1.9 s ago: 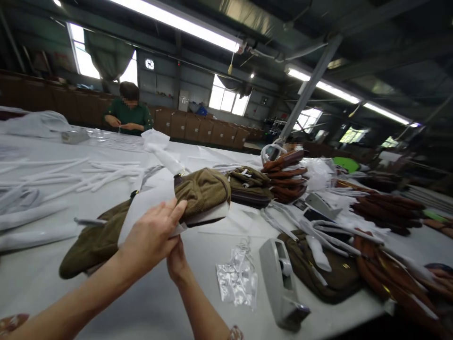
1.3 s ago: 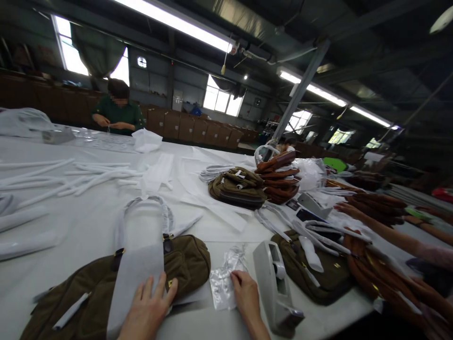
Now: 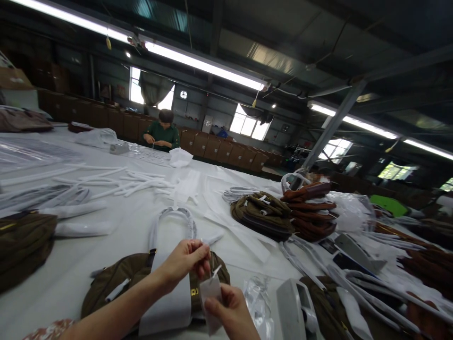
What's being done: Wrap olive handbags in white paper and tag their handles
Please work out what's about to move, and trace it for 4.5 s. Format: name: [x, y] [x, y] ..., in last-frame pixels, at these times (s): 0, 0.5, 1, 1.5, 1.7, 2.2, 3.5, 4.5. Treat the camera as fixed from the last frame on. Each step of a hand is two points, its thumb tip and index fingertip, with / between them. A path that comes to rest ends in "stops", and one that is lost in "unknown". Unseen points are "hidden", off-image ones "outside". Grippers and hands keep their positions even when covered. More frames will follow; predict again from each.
olive handbag: [156, 291] [156, 291] [156, 291] [160, 275] [159, 272] [155, 266] [150, 255] [151, 257]
white barcode hang tag: [211, 300] [200, 305] [187, 280] [176, 267] [175, 266] [170, 261] [147, 256] [146, 257]
left hand: [209, 241]/[207, 255] [210, 282]/[201, 300] [166, 247]/[167, 259] [161, 233]/[157, 238] [161, 229]/[160, 233] [160, 226]/[158, 231] [145, 233]/[151, 227] [147, 226]/[139, 235]
right hand: [208, 305]/[207, 297] [209, 296]/[207, 278] [180, 265]/[183, 278] [165, 246]/[163, 255] [165, 246]/[162, 253] [160, 243]/[157, 249] [147, 233]/[147, 239] [160, 251]/[144, 250]

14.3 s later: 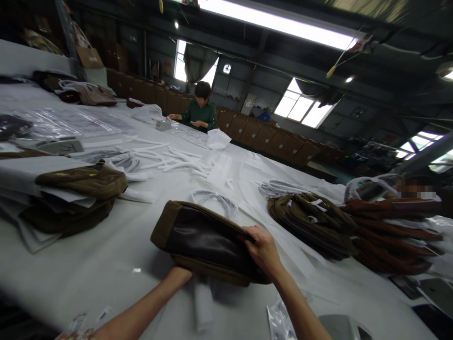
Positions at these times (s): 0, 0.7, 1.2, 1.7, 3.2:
olive handbag: [211, 244] [208, 237] [197, 258] [200, 254] [199, 258]
right hand: [243, 234]/[238, 231] [235, 230]/[230, 227] [223, 261]/[223, 251] [219, 269]/[225, 248] [222, 286]/[223, 284]

